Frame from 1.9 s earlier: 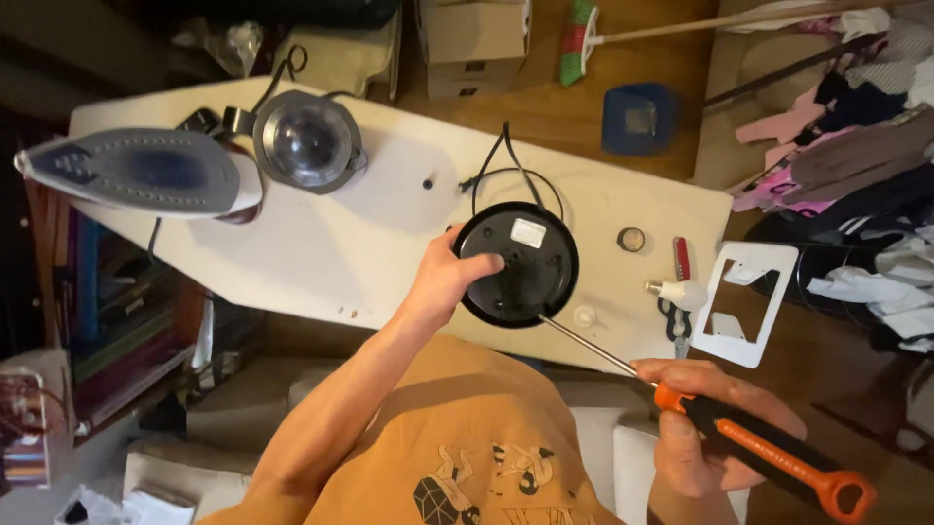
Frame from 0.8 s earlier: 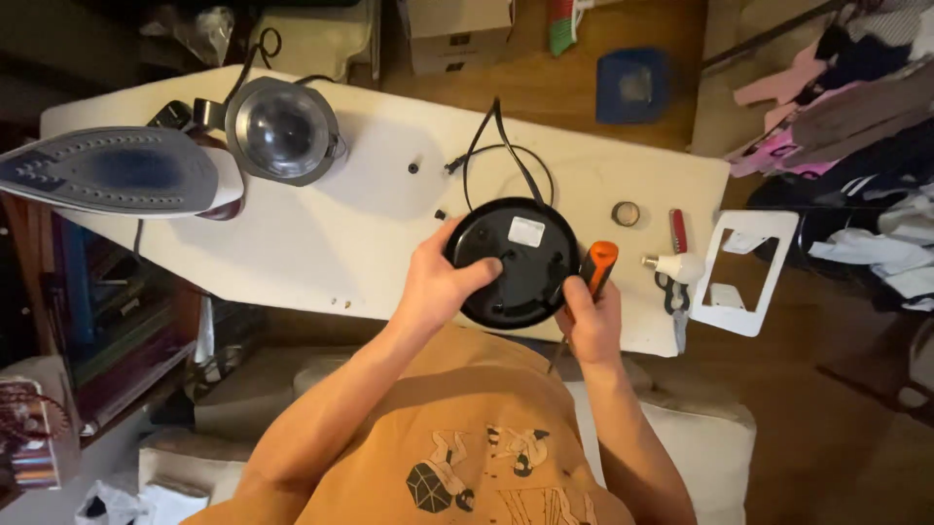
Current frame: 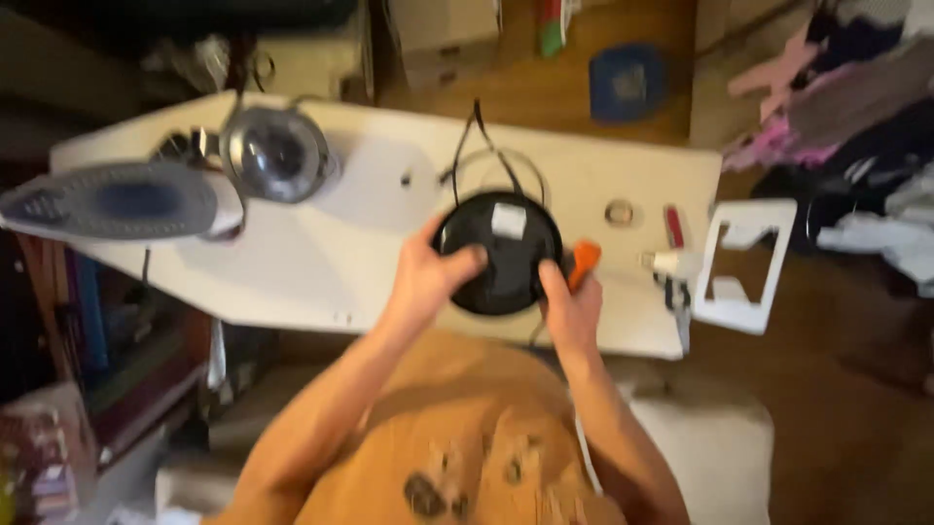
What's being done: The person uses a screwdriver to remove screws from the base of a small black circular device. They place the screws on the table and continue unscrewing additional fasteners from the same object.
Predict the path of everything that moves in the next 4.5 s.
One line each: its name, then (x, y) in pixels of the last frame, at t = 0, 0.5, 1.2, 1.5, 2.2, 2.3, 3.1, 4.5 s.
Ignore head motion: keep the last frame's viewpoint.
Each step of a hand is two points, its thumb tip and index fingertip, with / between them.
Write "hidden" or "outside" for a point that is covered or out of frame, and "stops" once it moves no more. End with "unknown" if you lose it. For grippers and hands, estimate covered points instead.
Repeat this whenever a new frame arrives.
black round appliance base with cord: (498, 252) (501, 256) (492, 258) (478, 232) (430, 214) (431, 216) (474, 246) (475, 248)
orange and black screwdriver: (568, 287) (570, 287) (563, 290) (562, 282) (526, 273) (526, 273) hidden hidden
tiny metal screw: hidden hidden hidden hidden (423, 297) (424, 297) (452, 296) hidden
left hand: (487, 255)/(472, 216) (491, 259)/(475, 220) (484, 256)/(465, 221) (469, 235)/(455, 207) (420, 218)/(405, 202) (420, 222)/(405, 204) (461, 248)/(448, 221) (462, 251)/(448, 219)
right hand: (546, 265)/(552, 265) (540, 258)/(544, 251) (544, 266)/(551, 266) (554, 251)/(551, 270) (438, 316)/(432, 304) (432, 315)/(424, 303) (468, 293)/(460, 292) (487, 301)/(494, 289)

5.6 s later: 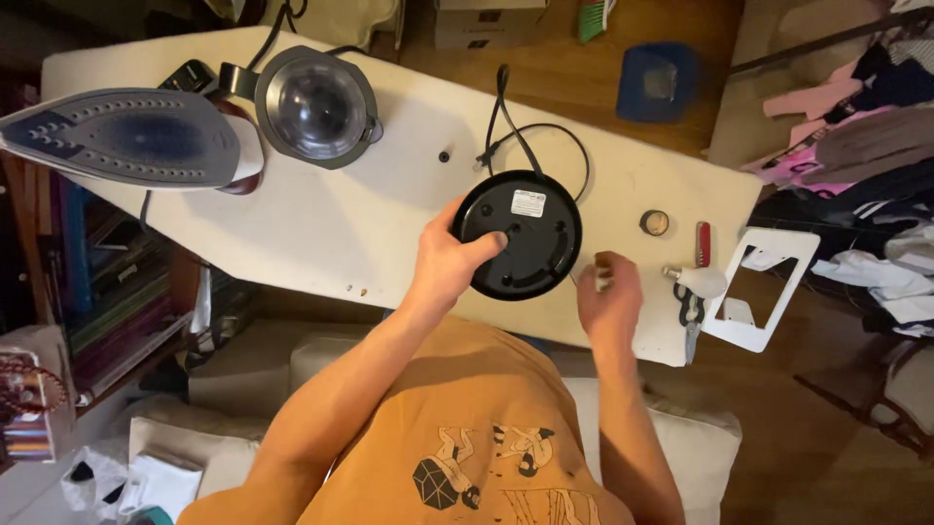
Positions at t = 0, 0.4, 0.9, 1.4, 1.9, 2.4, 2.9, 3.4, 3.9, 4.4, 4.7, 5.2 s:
black round appliance base with cord: (517, 235) (518, 231) (522, 229) (523, 231) (526, 232) (526, 233) (530, 234) (530, 238) (497, 245) (487, 246) (478, 241) (469, 241)
orange and black screwdriver: hidden (581, 281) (718, 330) (636, 317) (618, 325) (600, 315) (587, 317) (582, 335) (548, 340) (548, 339) (550, 327) (552, 325)
left hand: (507, 237)/(491, 200) (510, 231)/(495, 198) (513, 229)/(499, 203) (511, 229)/(498, 198) (515, 229)/(499, 198) (517, 230)/(500, 195) (521, 235)/(503, 196) (522, 242)/(504, 200) (487, 245)/(464, 204) (483, 248)/(458, 209) (470, 245)/(451, 202) (463, 245)/(446, 203)
right hand: (590, 266)/(600, 256) (577, 290)/(581, 287) (609, 298)/(602, 295) (565, 289)/(553, 289) (555, 291)/(543, 292) (523, 291)/(544, 288) (514, 299)/(527, 281) (510, 306)/(517, 277) (498, 327)/(495, 299) (545, 376)/(564, 320) (604, 363)/(576, 346) (606, 353)/(581, 336)

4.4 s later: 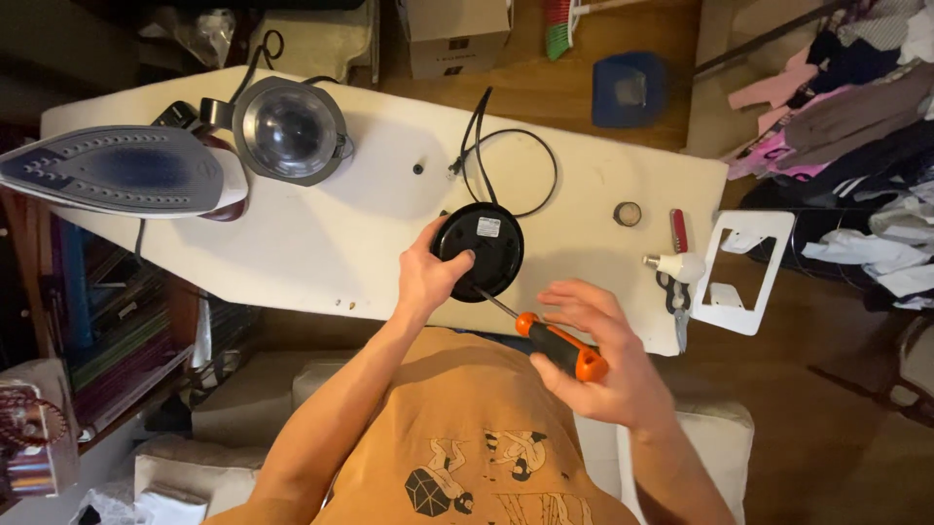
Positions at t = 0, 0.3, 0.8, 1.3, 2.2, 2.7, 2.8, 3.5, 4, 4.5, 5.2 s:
black round appliance base with cord: (477, 252) (468, 247) (459, 248) (448, 251) (435, 245) (396, 248) (389, 252) (397, 257) (390, 254) (405, 253) (408, 248)
orange and black screwdriver: (531, 327) (531, 314) (536, 315) (525, 322) (510, 326) (545, 326) (526, 321) (500, 311) (506, 319) (537, 305) (512, 301)
left hand: (473, 253)/(447, 219) (459, 251)/(440, 213) (453, 251)/(435, 214) (447, 255)/(421, 218) (437, 254)/(411, 212) (393, 250)/(364, 213) (386, 254)/(362, 219) (390, 263)/(373, 226) (384, 257)/(363, 220) (391, 259)/(377, 219) (400, 264)/(384, 215)
right hand: (534, 365)/(548, 309) (588, 347)/(559, 332) (594, 341)/(568, 325) (562, 346)/(549, 332) (533, 350)/(533, 327) (559, 357)/(566, 335) (537, 351)/(542, 317) (484, 270)/(490, 244) (534, 344)/(531, 316) (585, 334)/(572, 318) (540, 339)/(536, 310)

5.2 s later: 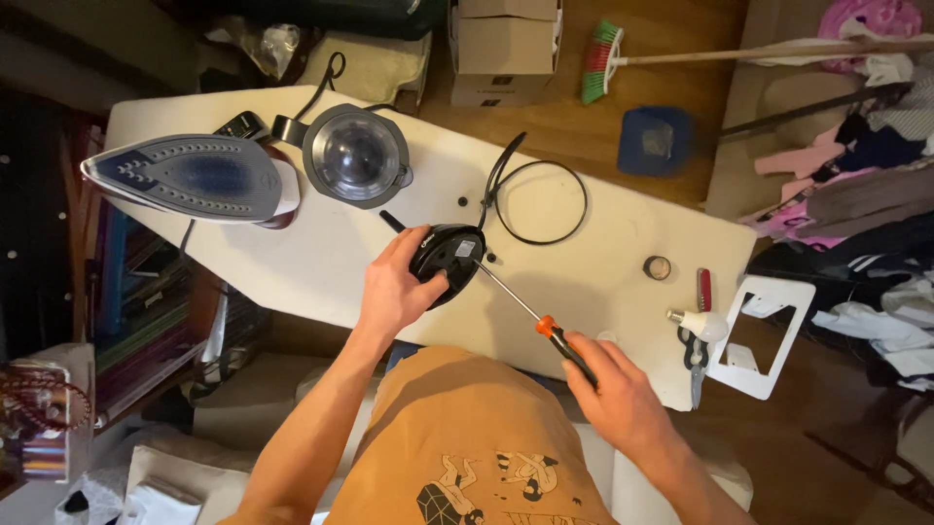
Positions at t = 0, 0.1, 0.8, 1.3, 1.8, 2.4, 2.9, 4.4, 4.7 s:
orange and black screwdriver: (547, 327) (548, 330) (575, 340) (576, 333) (588, 330) (583, 326) (578, 318) (550, 343) (556, 340)
right hand: (569, 367)/(567, 337) (570, 358)/(559, 336) (602, 365)/(597, 356) (608, 360)/(593, 349) (622, 358)/(609, 344) (614, 354)/(600, 344) (600, 340)/(602, 326) (579, 354)/(559, 354) (570, 373)/(575, 348)

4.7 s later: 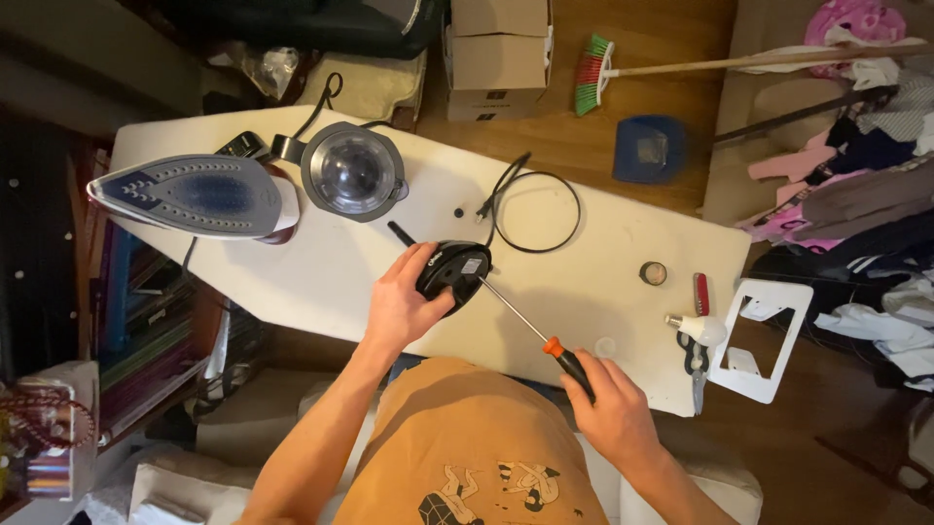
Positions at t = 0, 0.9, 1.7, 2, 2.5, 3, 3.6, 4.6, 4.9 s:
black round appliance base with cord: (455, 277) (465, 286) (465, 284) (464, 284) (462, 289) (400, 276) (438, 279) (447, 283) (453, 285)
orange and black screwdriver: (553, 347) (553, 351) (553, 347) (552, 347) (547, 354) (505, 338) stops
small black rubber foot: hidden hidden hidden hidden hidden (490, 265) (499, 271) (473, 280) (478, 284)
left hand: (444, 293)/(435, 246) (454, 295)/(448, 249) (458, 297)/(450, 254) (453, 298)/(450, 254) (449, 302)/(447, 258) (399, 280)/(387, 255) (434, 282)/(417, 247) (444, 284)/(426, 249) (446, 288)/(427, 251)
right hand: (568, 380)/(573, 355) (595, 378)/(584, 369) (588, 371)/(582, 364) (569, 369)/(567, 352) (561, 380)/(557, 359) (514, 354)/(515, 338) (506, 273)/(504, 264) (475, 275)/(483, 276) (481, 277)/(487, 278)

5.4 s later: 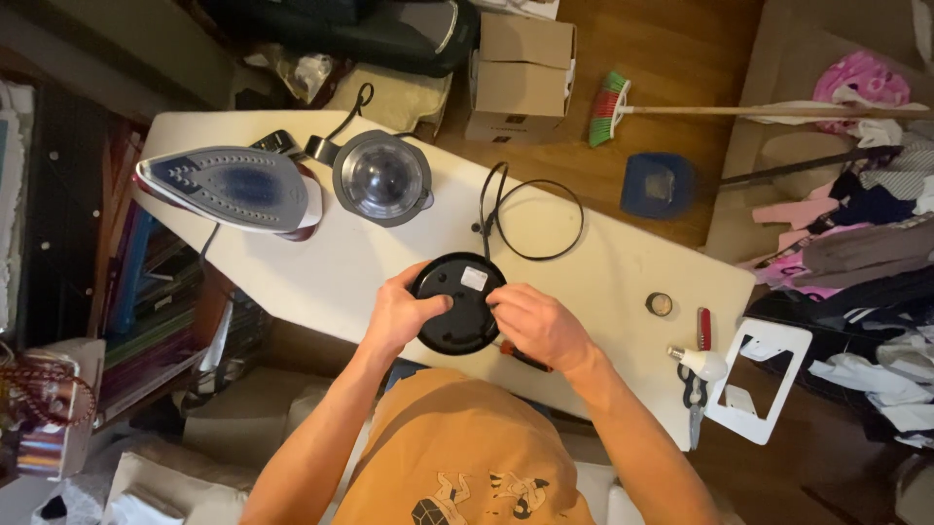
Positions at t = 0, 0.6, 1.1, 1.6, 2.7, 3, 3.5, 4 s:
black round appliance base with cord: (460, 303) (458, 303) (460, 302) (417, 304) (470, 314) (469, 318) (469, 344) (499, 299)
left hand: (456, 302)/(443, 266) (457, 302)/(445, 262) (456, 304)/(451, 257) (413, 301)/(407, 264) (464, 303)/(469, 273) (465, 308)/(469, 279) (474, 326)/(482, 296) (495, 318)/(484, 252)
right hand: (491, 312)/(494, 316) (488, 312)/(491, 311) (491, 306)/(495, 276) (513, 286)/(510, 277) (477, 288)/(470, 283) (475, 291)/(474, 285) (485, 324)/(483, 297) (533, 304)/(529, 282)

